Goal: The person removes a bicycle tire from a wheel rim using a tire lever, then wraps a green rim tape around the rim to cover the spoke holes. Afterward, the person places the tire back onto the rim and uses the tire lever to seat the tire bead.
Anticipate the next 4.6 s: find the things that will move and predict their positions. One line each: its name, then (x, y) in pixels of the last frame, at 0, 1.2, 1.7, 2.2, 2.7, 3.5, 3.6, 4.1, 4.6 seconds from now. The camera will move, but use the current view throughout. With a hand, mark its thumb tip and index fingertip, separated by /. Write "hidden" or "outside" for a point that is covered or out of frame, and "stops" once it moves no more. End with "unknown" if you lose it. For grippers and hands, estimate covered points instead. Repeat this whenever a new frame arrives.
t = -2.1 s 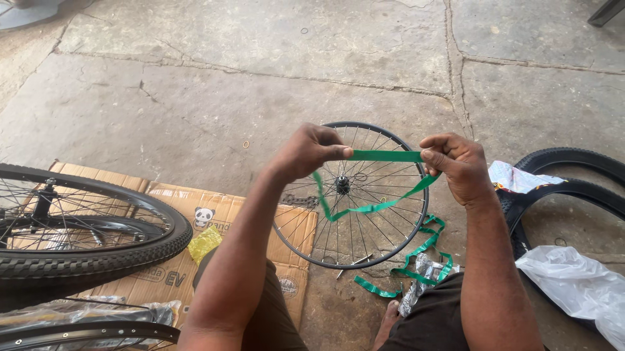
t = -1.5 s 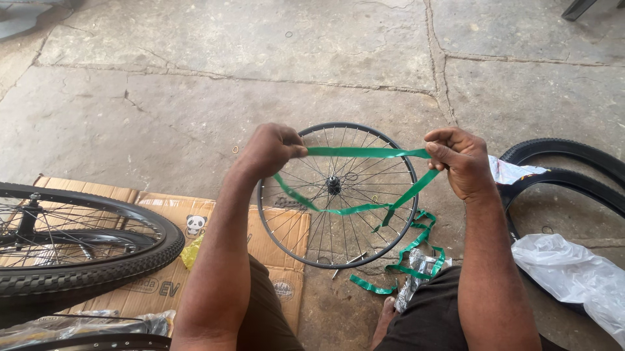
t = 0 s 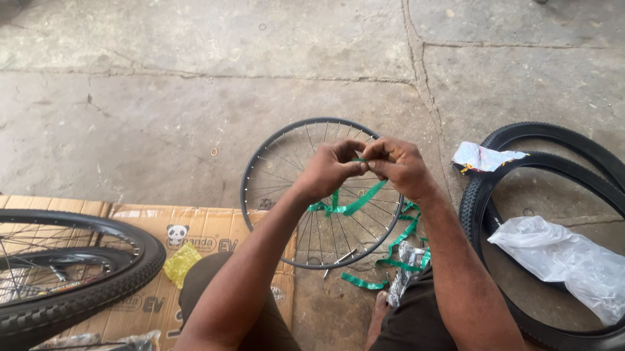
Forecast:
green rim tape: (353, 205) (357, 202) (358, 202) (358, 200) (360, 149) (371, 204) (373, 208) (362, 211) (364, 206)
left hand: (366, 167)/(367, 151) (360, 162)/(360, 162) (359, 160)/(358, 158) (352, 153)/(354, 154) (301, 112)/(301, 114) (378, 172)/(376, 174) (372, 171)/(367, 170) (337, 154)/(331, 157) (369, 174)/(370, 152)
right hand: (369, 164)/(367, 157) (368, 157)/(368, 151) (370, 155)/(370, 150) (377, 153)/(375, 148) (420, 158)/(410, 144) (371, 175)/(363, 169) (369, 175)/(364, 165) (375, 168)/(371, 159) (367, 164)/(363, 158)

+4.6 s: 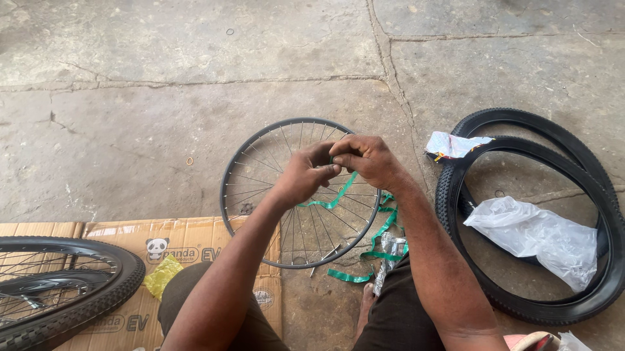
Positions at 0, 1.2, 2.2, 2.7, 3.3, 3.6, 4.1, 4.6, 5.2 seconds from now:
green rim tape: (337, 200) (326, 167) (349, 148) (306, 140) (334, 195) (326, 188) (313, 131) (290, 129) (356, 191)
left hand: (339, 169)/(339, 147) (319, 154)/(315, 139) (300, 145)/(299, 145) (215, 115)/(208, 114) (338, 164)/(340, 160) (295, 141)/(293, 137) (211, 102)/(197, 121) (162, 106)/(186, 119) (354, 178)/(358, 159)
right hand: (336, 159)/(333, 154) (343, 158)/(337, 154) (400, 135)/(395, 129) (384, 149)/(376, 140) (350, 158)/(346, 151) (376, 156)/(370, 142) (392, 160)/(386, 138) (388, 157)/(384, 138) (374, 160)/(364, 160)

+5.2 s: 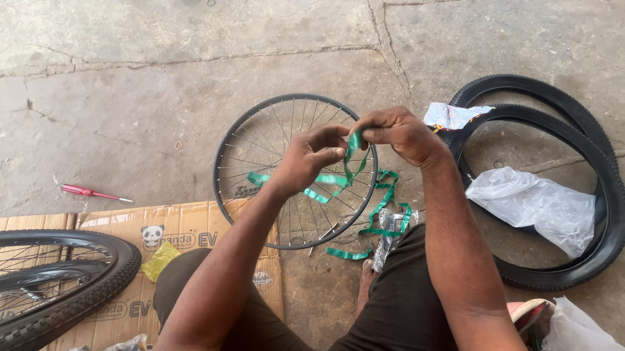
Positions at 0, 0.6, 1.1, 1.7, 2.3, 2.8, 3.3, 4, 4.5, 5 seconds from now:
green rim tape: (348, 168) (314, 199) (307, 200) (275, 177) (316, 122) (326, 126) (318, 172) (303, 179) (360, 116) (378, 149)
bare black spoked bicycle wheel: (295, 171) (295, 171) (295, 171) (295, 171) (295, 171) (295, 171) (295, 171) (295, 171) (295, 171) (296, 157)
left hand: (346, 154)/(350, 134) (319, 157)/(314, 150) (321, 155)/(316, 149) (318, 170)/(320, 163) (327, 149)/(318, 121) (327, 141)/(332, 135) (306, 131)/(298, 134) (289, 125)/(281, 130) (255, 206)/(235, 214) (254, 208)/(250, 222)
right hand: (366, 134)/(356, 134) (351, 155)/(348, 148) (324, 202)/(324, 198) (310, 199)/(309, 178) (341, 97)/(335, 98) (340, 96)/(341, 93) (319, 135)/(323, 129) (312, 135)/(306, 134) (480, 46)/(471, 53) (377, 89)/(373, 78)

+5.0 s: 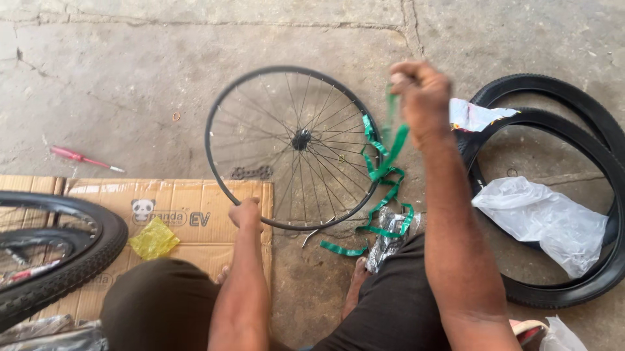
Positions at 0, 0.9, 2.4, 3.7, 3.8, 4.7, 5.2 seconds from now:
green rim tape: (391, 156) (325, 129) (308, 163) (333, 137) (324, 129) (323, 101) (372, 109)
bare black spoked bicycle wheel: (298, 144) (302, 119) (304, 126) (310, 158) (304, 161) (305, 152) (293, 158)
left hand: (249, 191)/(244, 206) (324, 107)/(311, 80) (226, 81)/(233, 94) (345, 163)/(329, 147) (334, 154)/(310, 147) (294, 102)/(309, 76) (298, 95)/(308, 73)
right hand: (396, 81)/(394, 68) (350, 106)/(346, 99) (318, 127)/(309, 126) (351, 130)/(347, 126) (349, 124)/(346, 116) (348, 90)/(351, 91) (460, 115)/(461, 122)

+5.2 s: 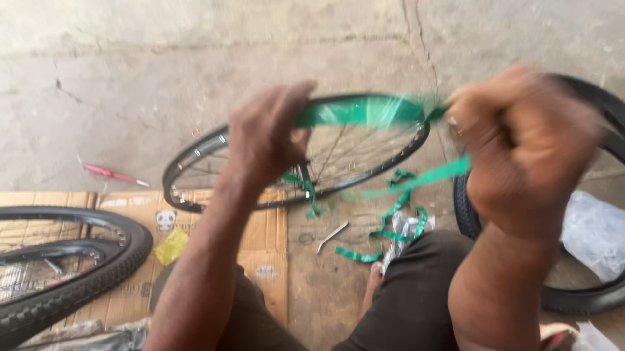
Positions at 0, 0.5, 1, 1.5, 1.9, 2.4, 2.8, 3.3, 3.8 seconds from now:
green rim tape: (371, 111) (334, 141) (332, 137) (334, 117) (337, 126) (342, 128) (348, 132) (332, 135) (321, 131)
bare black spoked bicycle wheel: (301, 161) (297, 169) (299, 175) (307, 169) (311, 170) (306, 171) (307, 169) (306, 167) (301, 168)
left hand: (304, 104)/(311, 82) (308, 168)/(326, 85) (340, 160)/(341, 90) (306, 98)/(302, 97) (308, 108)/(306, 106) (309, 113)/(307, 112) (319, 122)/(314, 120) (297, 124)/(301, 114) (297, 124)/(298, 111)
right hand: (450, 111)/(453, 117) (355, 122)/(357, 121) (346, 123)/(348, 126) (363, 107)/(361, 102) (367, 117)/(367, 111) (373, 120)/(372, 109) (376, 129)/(375, 120) (365, 134)/(365, 126) (353, 126)/(341, 133)

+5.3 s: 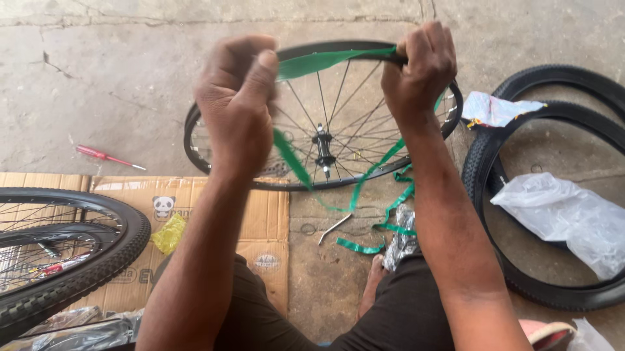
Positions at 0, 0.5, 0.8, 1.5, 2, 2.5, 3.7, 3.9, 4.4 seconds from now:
green rim tape: (317, 62) (319, 69) (309, 70) (395, 89) (355, 99) (369, 75) (309, 155) (307, 111) (347, 61)
bare black spoked bicycle wheel: (323, 137) (321, 143) (329, 144) (384, 146) (350, 145) (376, 134) (364, 90) (331, 110) (330, 147)
left hand: (267, 56)/(272, 57) (262, 64)/(247, 87) (220, 78)/(217, 116) (280, 106)/(274, 135) (256, 113)/(246, 150) (239, 122)/(251, 145) (216, 76)/(240, 77) outside outside
right hand: (401, 43)/(408, 58) (398, 52)/(403, 67) (422, 53)/(426, 70) (518, 100)/(538, 115) (456, 118)/(477, 112) (463, 133)/(486, 123) (412, 142)/(401, 143) (357, 182)/(342, 191) (316, 218)/(300, 224)

